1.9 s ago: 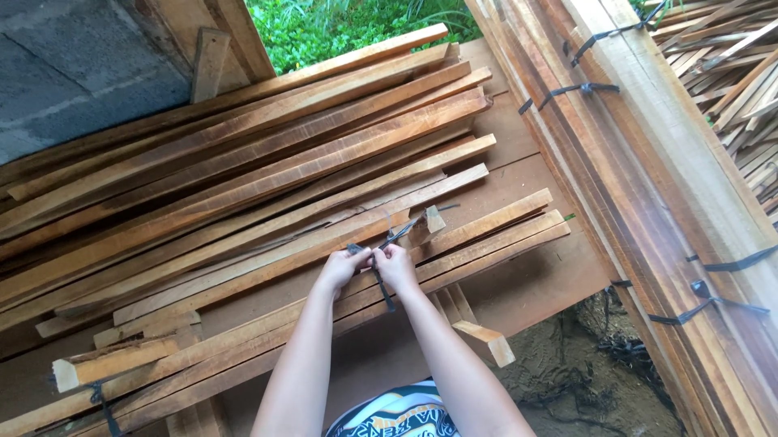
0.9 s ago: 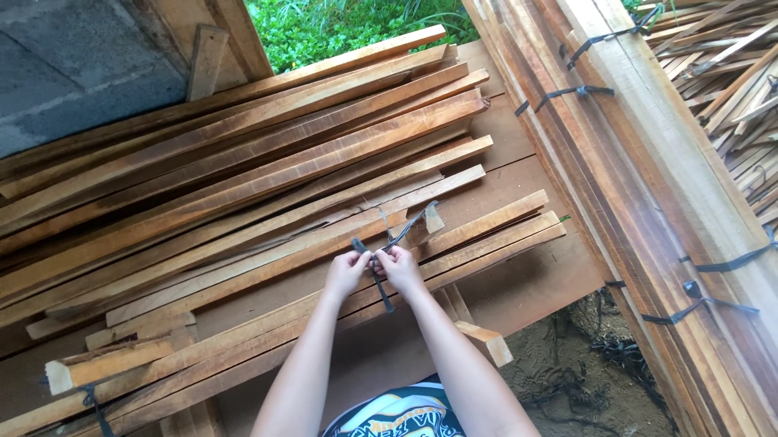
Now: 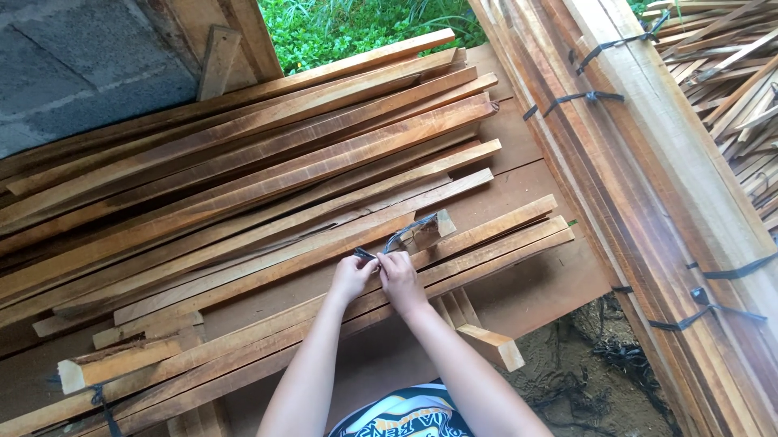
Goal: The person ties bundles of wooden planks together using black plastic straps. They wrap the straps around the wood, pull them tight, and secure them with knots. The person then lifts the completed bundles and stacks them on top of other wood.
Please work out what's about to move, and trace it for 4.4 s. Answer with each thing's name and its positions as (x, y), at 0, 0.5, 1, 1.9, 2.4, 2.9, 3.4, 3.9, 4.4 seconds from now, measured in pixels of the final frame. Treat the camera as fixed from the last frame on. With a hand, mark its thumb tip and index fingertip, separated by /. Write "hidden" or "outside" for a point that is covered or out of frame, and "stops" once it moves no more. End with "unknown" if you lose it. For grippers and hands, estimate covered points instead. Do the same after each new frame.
left hand: (378, 263)/(377, 268) (380, 265)/(378, 264) (380, 266)/(378, 264) (381, 260)/(380, 264) (380, 252)/(379, 260) (369, 243)/(373, 248) (370, 237)/(371, 241) (364, 241)/(366, 245) (365, 248)/(366, 251)
right hand: (385, 266)/(377, 257) (380, 275)/(381, 277) (382, 277)/(380, 278) (374, 271)/(381, 277) (390, 271)/(389, 276) (384, 288)/(388, 294) (384, 286)/(387, 293) (378, 251)/(383, 253) (370, 265)/(368, 262)

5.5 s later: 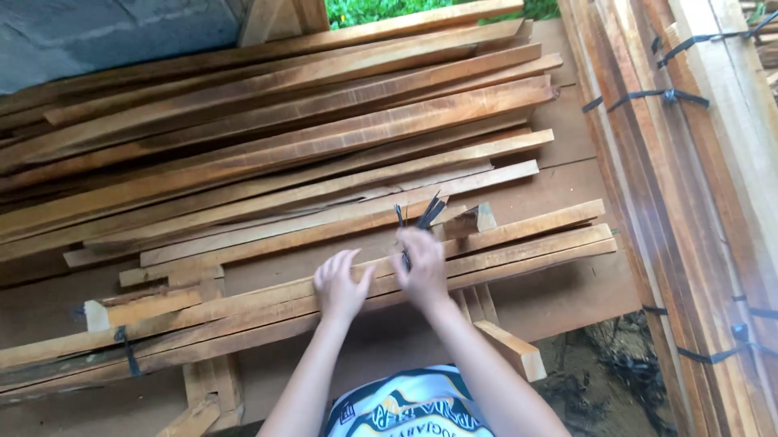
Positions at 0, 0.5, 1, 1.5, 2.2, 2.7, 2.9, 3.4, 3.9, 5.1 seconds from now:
tied bundle of wooden planks: (304, 310) (314, 314) (304, 318) (295, 309) (286, 314) (292, 318) (292, 323) (295, 352) (301, 352) (296, 362)
black plastic strap: (408, 243) (415, 331) stops
left hand: (372, 270)/(359, 251) (356, 326)/(342, 276) (363, 324)/(335, 278) (299, 341)/(285, 276) (289, 343)/(275, 286) (289, 345)/(272, 301) (291, 348)/(273, 314) (305, 386)/(275, 362) (299, 311)/(300, 323) (302, 330)/(300, 344)
right hand: (393, 253)/(394, 234) (394, 332)/(391, 299) (399, 353)/(395, 333) (328, 330)/(322, 270) (329, 334)/(316, 279) (332, 334)/(316, 287) (329, 338)/(310, 303) (320, 380)/(321, 343) (343, 313)/(366, 320) (356, 322)/(365, 330)

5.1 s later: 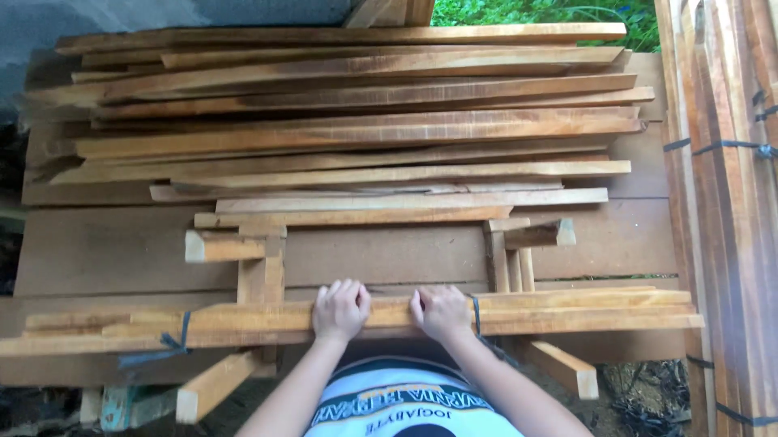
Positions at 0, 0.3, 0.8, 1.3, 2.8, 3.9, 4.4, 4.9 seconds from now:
tied bundle of wooden planks: (353, 318) (355, 323) (355, 319) (330, 324) (313, 306) (341, 302) (353, 312) (360, 311)
left hand: (362, 290)/(357, 303) (381, 349)/(376, 294) (365, 335)/(367, 293) (185, 315)/(163, 305) (202, 349)/(227, 339) (312, 306)/(317, 311) (312, 333)/(328, 336) (372, 338)/(377, 279)
right hand: (417, 294)/(423, 303) (404, 345)/(408, 296) (411, 340)/(414, 299) (277, 317)/(283, 297) (233, 289)/(251, 278) (351, 330)/(355, 273) (356, 344)/(360, 284) (415, 278)/(435, 277)

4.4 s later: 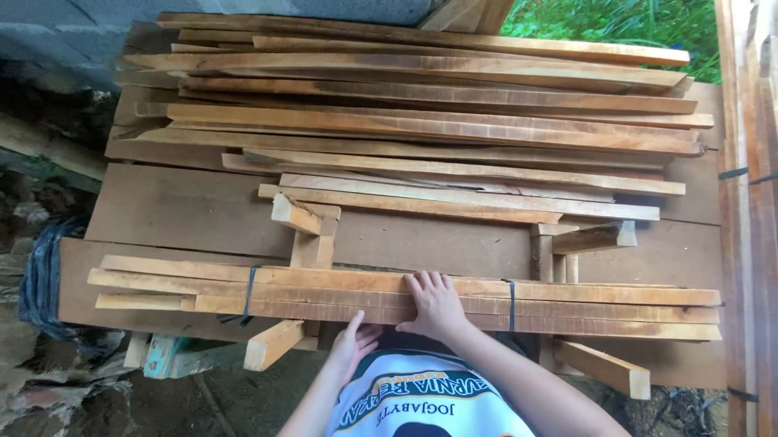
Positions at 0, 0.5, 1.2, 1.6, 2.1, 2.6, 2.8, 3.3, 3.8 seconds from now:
tied bundle of wooden planks: (399, 299) (405, 299) (416, 303) (435, 309) (443, 305) (417, 303) (409, 300) (399, 309) (398, 309)
left hand: (359, 312)/(370, 320) (414, 327)/(426, 270) (506, 294)/(491, 268) (554, 311)/(513, 296) (559, 317)/(517, 306) (477, 331)/(472, 278) (404, 334)/(411, 270) (396, 338)/(405, 283) (398, 337)/(407, 282)
right hand: (399, 329)/(410, 273) (463, 273)/(480, 277) (554, 333)/(530, 339) (583, 315)/(549, 320) (583, 312)/(554, 317) (521, 335)/(547, 344) (453, 349)/(508, 303) (458, 348)/(455, 288) (447, 354)/(452, 286)

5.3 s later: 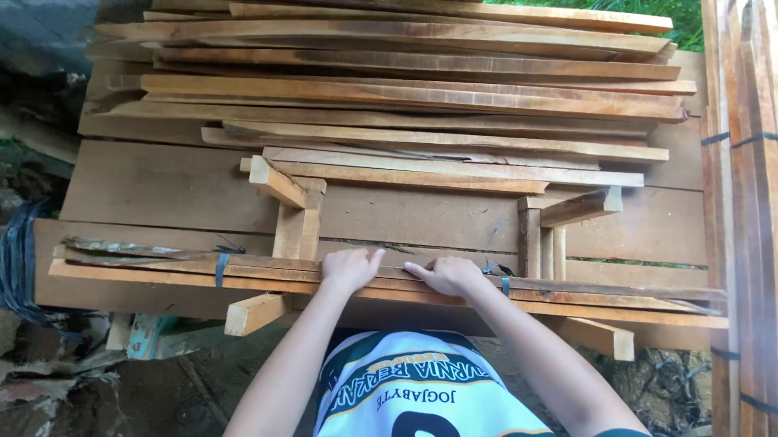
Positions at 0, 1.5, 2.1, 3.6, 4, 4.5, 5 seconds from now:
tied bundle of wooden planks: (379, 282) (352, 289) (357, 285) (415, 289) (393, 279) (377, 289) (383, 270)
left hand: (380, 251)/(364, 262) (289, 292)/(316, 278) (276, 285)/(303, 281) (535, 298)/(494, 289) (420, 278)/(400, 256) (380, 287)/(367, 275) (385, 296)/(373, 255)
right hand: (406, 266)/(426, 283) (300, 281)/(324, 274) (400, 293)/(416, 271) (542, 297)/(519, 291) (481, 303)/(489, 290) (424, 287)/(438, 270) (421, 292)/(432, 252)

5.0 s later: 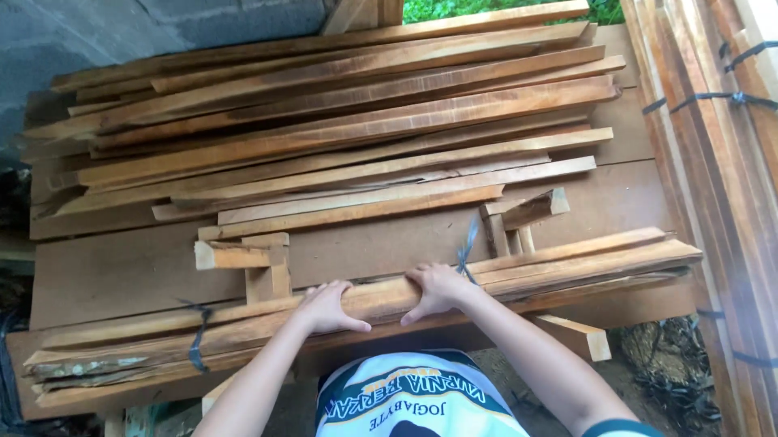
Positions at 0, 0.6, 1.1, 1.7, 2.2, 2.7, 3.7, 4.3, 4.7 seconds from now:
tied bundle of wooden planks: (362, 307) (367, 315) (369, 313) (364, 314) (339, 309) (349, 308) (369, 305) (369, 299) (357, 311)
left hand: (369, 334)/(352, 292) (364, 346)/(357, 288) (366, 344)/(358, 288) (300, 344)/(314, 350) (268, 316)/(292, 322) (346, 337)/(358, 350) (448, 324)/(443, 265) (390, 323)/(391, 320) (322, 322)/(334, 355)
right hand: (401, 325)/(407, 277) (416, 346)/(414, 278) (421, 338)/(417, 280) (325, 323)/(357, 292) (303, 314)/(312, 293) (351, 326)/(346, 293) (500, 279)/(487, 284) (466, 322)/(470, 331) (411, 338)/(421, 276)

